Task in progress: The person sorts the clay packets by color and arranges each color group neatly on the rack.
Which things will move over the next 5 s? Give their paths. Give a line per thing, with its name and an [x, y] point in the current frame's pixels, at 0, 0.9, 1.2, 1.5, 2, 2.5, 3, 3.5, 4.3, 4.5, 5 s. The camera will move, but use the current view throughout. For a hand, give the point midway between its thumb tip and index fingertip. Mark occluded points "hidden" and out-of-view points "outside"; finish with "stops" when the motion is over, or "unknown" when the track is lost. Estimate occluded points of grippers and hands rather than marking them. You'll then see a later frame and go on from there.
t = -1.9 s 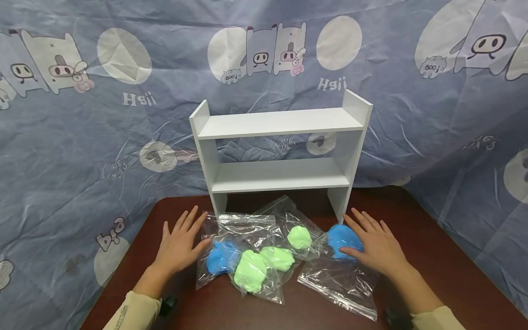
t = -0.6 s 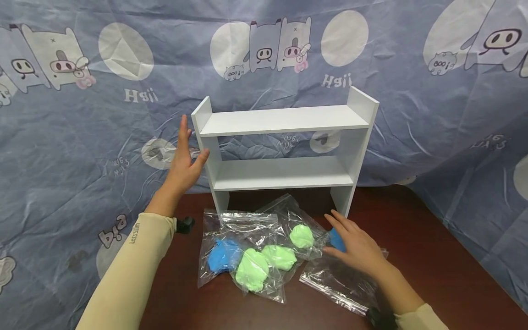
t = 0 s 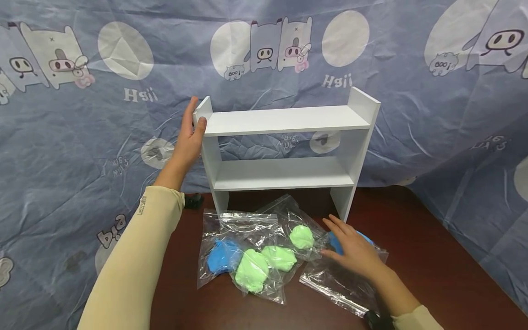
green clay in clear bag: [301, 237] [301, 237] [301, 237] [301, 237] [301, 237] [301, 237] [302, 238] [303, 238] [304, 230] [305, 227] [308, 218]
left hand: [207, 108] [207, 97] [208, 102] [207, 102] [209, 106] stops
right hand: [327, 236] [325, 238] [320, 235] [319, 233] [312, 230] [309, 237] [309, 239] [311, 239] [312, 230] [313, 228] [316, 218]

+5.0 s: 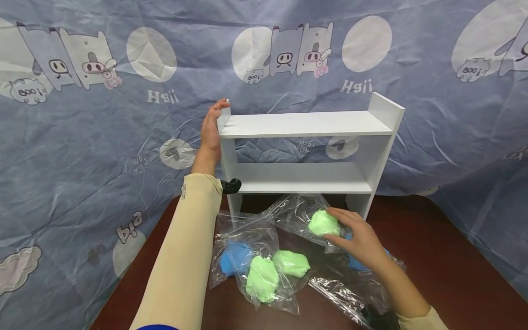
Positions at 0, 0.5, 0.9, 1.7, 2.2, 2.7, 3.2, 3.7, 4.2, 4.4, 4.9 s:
green clay in clear bag: [324, 224] [326, 221] [325, 214] [320, 147] [317, 116] [297, 113] [274, 121] [260, 121] [253, 121] [258, 121] [260, 123]
right hand: [332, 224] [333, 220] [333, 214] [336, 150] [329, 117] [305, 112] [280, 120] [264, 119] [259, 116] [261, 113] [263, 110]

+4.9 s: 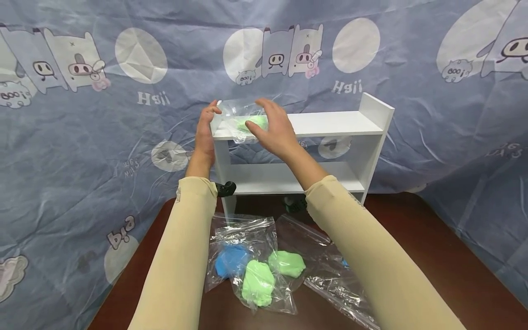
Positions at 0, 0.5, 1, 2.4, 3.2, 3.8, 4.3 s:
right hand: [256, 112] [269, 116] [282, 128] [299, 213] [298, 243] [294, 251] [296, 262]

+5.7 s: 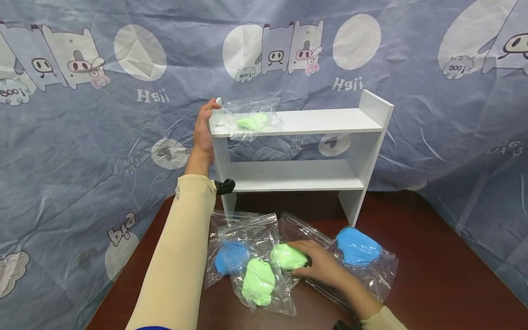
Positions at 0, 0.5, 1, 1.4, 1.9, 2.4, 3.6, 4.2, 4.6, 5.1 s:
green clay in clear bag: [289, 257] [295, 248] [304, 238] [311, 224] [316, 210] [322, 189] [334, 86] [320, 90] [299, 102] [292, 117]
right hand: [295, 258] [302, 250] [311, 239] [319, 226] [325, 213] [332, 192] [345, 90] [329, 88] [308, 99] [302, 109]

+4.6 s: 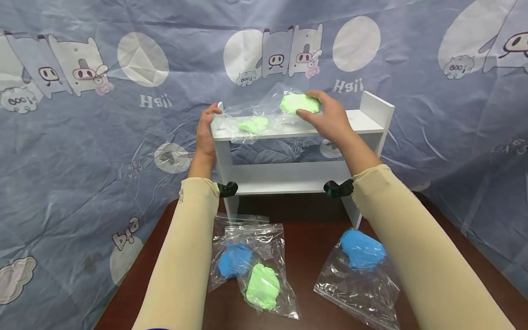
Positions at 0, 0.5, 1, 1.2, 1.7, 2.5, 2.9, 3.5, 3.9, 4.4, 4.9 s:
green clay in clear bag: [299, 105] [293, 120] stops
right hand: [309, 101] [303, 111] [305, 109] [307, 109] [318, 112] [313, 167] [299, 204] [281, 244] [277, 260] [274, 273] [271, 285]

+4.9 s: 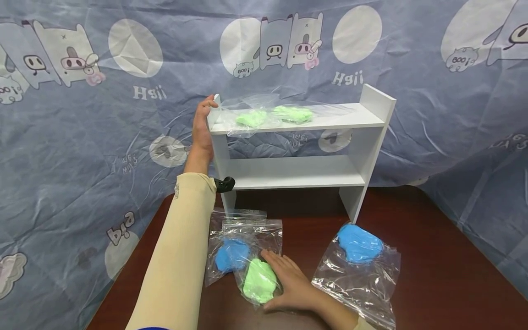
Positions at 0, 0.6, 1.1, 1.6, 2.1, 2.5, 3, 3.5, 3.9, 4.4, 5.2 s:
green clay in clear bag: [260, 280] [259, 283] [260, 284] [261, 286] [262, 283] [270, 278] [283, 266] [303, 245] [310, 231] [316, 214] [335, 155]
right hand: [268, 280] [267, 285] [266, 287] [266, 289] [267, 285] [275, 282] [289, 270] [310, 250] [319, 235] [325, 219] [347, 163]

